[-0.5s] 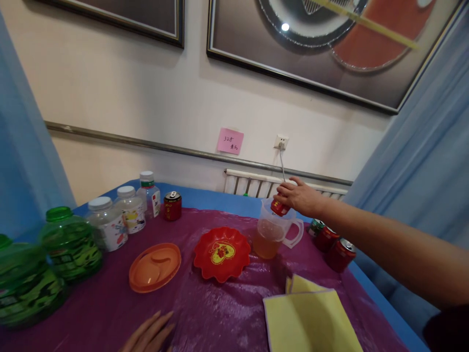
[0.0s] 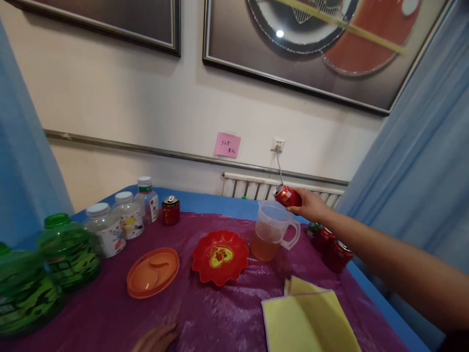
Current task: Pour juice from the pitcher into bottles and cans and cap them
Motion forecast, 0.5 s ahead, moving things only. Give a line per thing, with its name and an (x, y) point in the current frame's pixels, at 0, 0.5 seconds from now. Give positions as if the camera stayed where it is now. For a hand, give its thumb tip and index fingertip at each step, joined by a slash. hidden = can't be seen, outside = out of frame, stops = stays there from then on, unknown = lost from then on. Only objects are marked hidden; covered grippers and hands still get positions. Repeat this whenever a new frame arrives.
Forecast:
red drink can: (289, 198) (253, 245)
right hand: (288, 207)/(288, 194) (247, 263)/(254, 235)

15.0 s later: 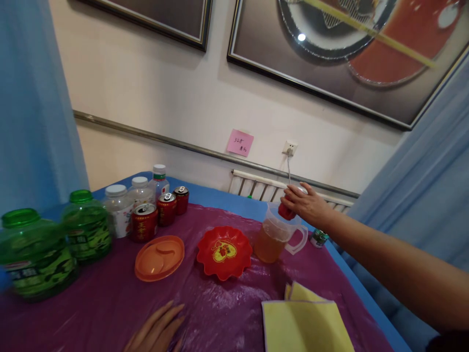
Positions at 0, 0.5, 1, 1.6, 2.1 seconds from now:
red drink can: (288, 208) (288, 208) (298, 199) (189, 299) (129, 237)
right hand: (292, 203)/(283, 199) (295, 203)/(284, 198) (304, 201)/(301, 190) (184, 338)/(200, 284) outside/(238, 317)

